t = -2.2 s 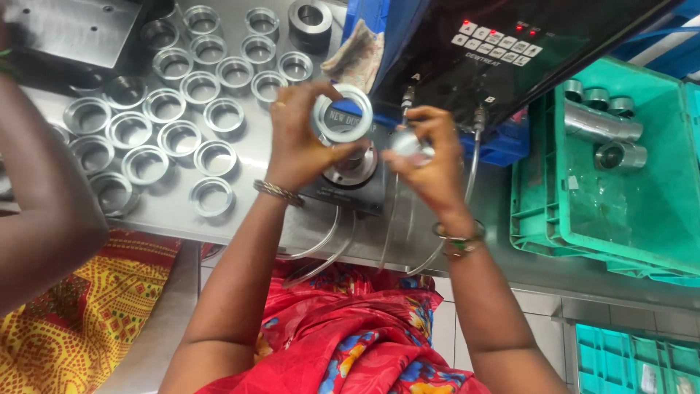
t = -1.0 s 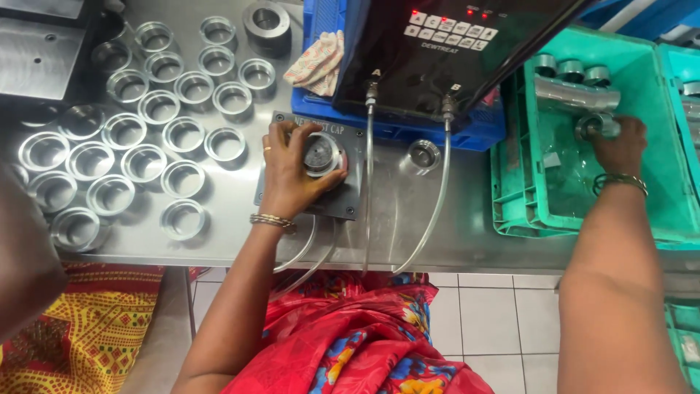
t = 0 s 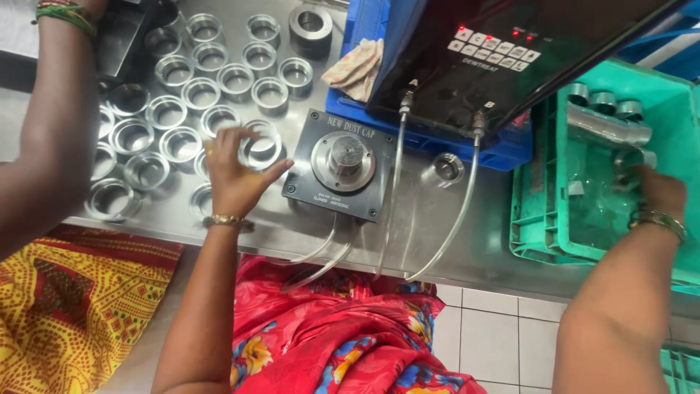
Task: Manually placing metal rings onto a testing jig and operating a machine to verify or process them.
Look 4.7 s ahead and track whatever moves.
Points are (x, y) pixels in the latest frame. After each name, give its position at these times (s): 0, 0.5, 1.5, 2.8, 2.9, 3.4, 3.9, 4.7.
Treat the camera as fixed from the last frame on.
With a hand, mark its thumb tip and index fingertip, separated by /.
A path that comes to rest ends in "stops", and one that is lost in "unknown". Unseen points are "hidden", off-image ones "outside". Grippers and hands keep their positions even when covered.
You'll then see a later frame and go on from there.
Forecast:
silver metal ring: (258, 144) (254, 187) (221, 167) stops
silver metal ring: (632, 170) (401, 149) (339, 159) (230, 167) (243, 207) (239, 202) stops
silver metal ring: hidden (619, 161) (637, 158) (673, 133) (607, 124) (323, 164) (336, 157) (339, 161)
left hand: (292, 164)/(258, 139) (281, 193)/(250, 171) (364, 187)/(338, 132) (261, 179)/(223, 180) (264, 216)/(230, 210) (260, 193)/(237, 184) (362, 184)/(338, 130) (355, 191)/(335, 136)
right hand: (633, 179)/(651, 180) (378, 164)/(407, 117) (629, 161)/(666, 156) (691, 127)/(680, 125) (599, 128)/(602, 125) (313, 182)/(322, 145) unknown

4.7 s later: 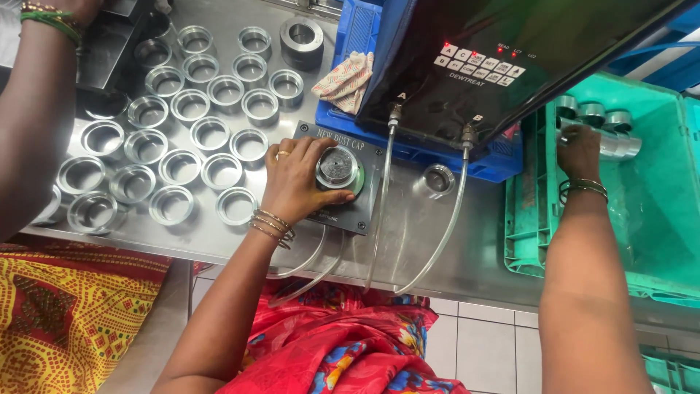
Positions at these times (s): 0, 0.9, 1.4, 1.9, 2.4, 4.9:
silver metal ring: (337, 167) (194, 241) (190, 217) (193, 189) stops
silver metal ring: (571, 137) (519, 147) (321, 176) (331, 171) (333, 169) (176, 214)
left hand: (352, 198)/(333, 144) (226, 246)/(188, 242) (229, 226)/(191, 220) (231, 198)/(208, 183) (337, 200)/(309, 136) (312, 202)/(280, 172)
right hand: (555, 135)/(563, 133) (495, 152)/(509, 137) (304, 194)/(313, 154) unknown

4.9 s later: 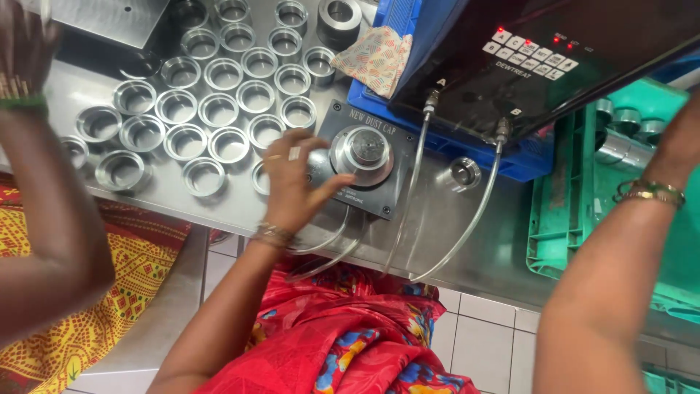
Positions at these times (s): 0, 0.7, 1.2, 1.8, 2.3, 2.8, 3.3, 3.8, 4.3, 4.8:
silver metal ring: (205, 177) (205, 177) (205, 177) (205, 177) (181, 168) (161, 155) stops
silver metal ring: (364, 152) (377, 147) (376, 142) (241, 211) (230, 187) (201, 170) stops
silver metal ring: hidden (619, 148) (612, 145) (592, 142) (350, 149) (368, 155) (373, 152) (381, 151) (285, 138) (237, 183)
left hand: (349, 177)/(320, 143) (366, 160)/(334, 112) (390, 172)/(371, 122) (265, 219)/(231, 217) (254, 200)/(218, 192) (298, 169)/(275, 146) (372, 181)/(352, 121) (398, 178)/(383, 119) (316, 160)/(279, 124) (279, 201)/(266, 176)
right hand: (677, 106)/(684, 106) (604, 146)/(617, 142) (592, 162)/(613, 169) (608, 144)/(590, 128) (329, 171)/(351, 136) (645, 127)/(653, 143) (609, 138)/(648, 121) (593, 146)/(623, 131) (606, 154)/(629, 145) (598, 172)/(631, 177)

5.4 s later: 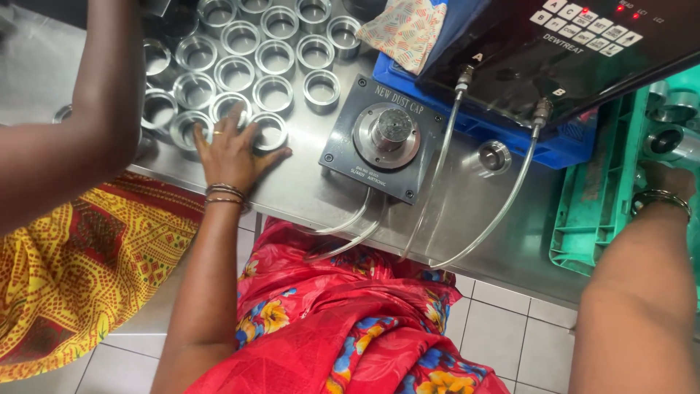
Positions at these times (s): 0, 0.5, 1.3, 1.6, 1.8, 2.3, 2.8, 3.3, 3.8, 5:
silver metal ring: (268, 131) (201, 92) (193, 84) stops
silver metal ring: (230, 109) (161, 79) (151, 71) stops
silver metal ring: (191, 129) (137, 114) (138, 109) stops
silver metal ring: hidden hidden (386, 132) (397, 126) (398, 125) (402, 128) (391, 100) (243, 137) (217, 109) (217, 109)
left hand: (290, 156)/(261, 128) (219, 111)/(202, 103) (390, 136)/(375, 112) (412, 155)/(393, 98) (398, 153)/(395, 100) (402, 163)/(400, 99) (404, 137)/(383, 80) (276, 154)/(254, 129) (360, 89)/(358, 84) (390, 161)/(394, 94)
right hand: (648, 156)/(672, 165) (693, 160)/(695, 153) (538, 86)/(546, 83) unknown

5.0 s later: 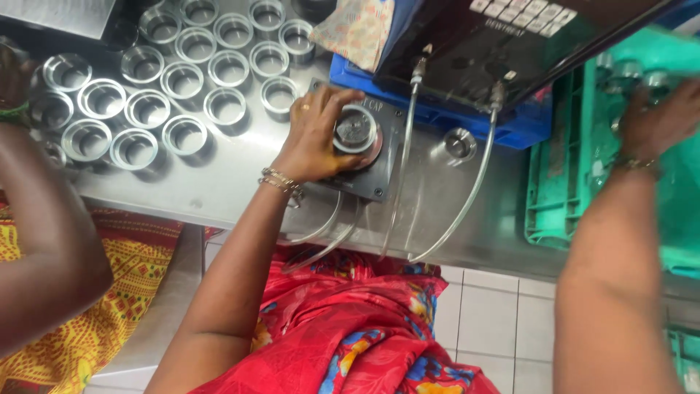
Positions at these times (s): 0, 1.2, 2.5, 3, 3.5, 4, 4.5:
silver metal ring: (353, 128) (356, 115) (209, 154) stops
silver metal ring: hidden (643, 111) (576, 94) (341, 128) (356, 122) (364, 121) (358, 119)
left hand: (363, 164)/(359, 98) (371, 147)/(358, 91) (309, 107)/(308, 92) (309, 94)/(316, 88) (381, 152)/(349, 96) (366, 152)/(363, 102) (364, 146)/(355, 93)

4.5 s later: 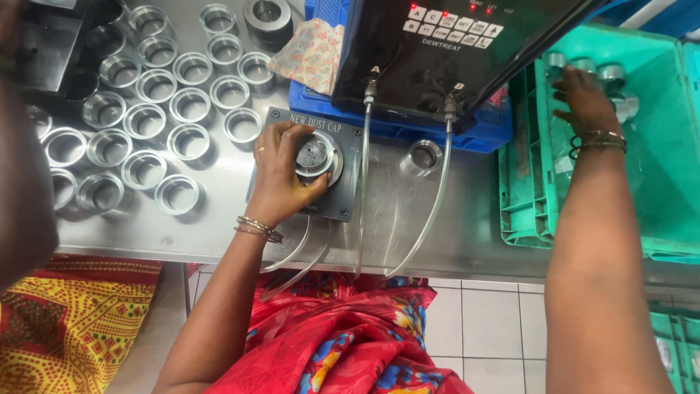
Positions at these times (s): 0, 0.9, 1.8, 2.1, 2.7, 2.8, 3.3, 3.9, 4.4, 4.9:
silver metal ring: (177, 195) (177, 195) (177, 195) (177, 195) (177, 195) (177, 195) (177, 195) (177, 195) (177, 195) (144, 210)
silver metal ring: (313, 154) (294, 162) (208, 188) (211, 178) (191, 185) stops
silver metal ring: hidden (624, 54) (312, 160) (312, 160) (307, 162) (309, 160) (306, 165) (210, 196) (225, 218) (206, 219)
left hand: (326, 176)/(309, 129) (326, 184)/(305, 134) (240, 194)/(205, 179) (244, 184)/(212, 174) (324, 188)/(291, 148) (330, 194)/(296, 145) (322, 199)/(287, 143) (248, 206)/(203, 181) (252, 225)/(229, 195) (228, 228)/(212, 198)
right hand: (574, 65)/(568, 68) (649, 56)/(626, 61) (490, 87)/(506, 73) unknown

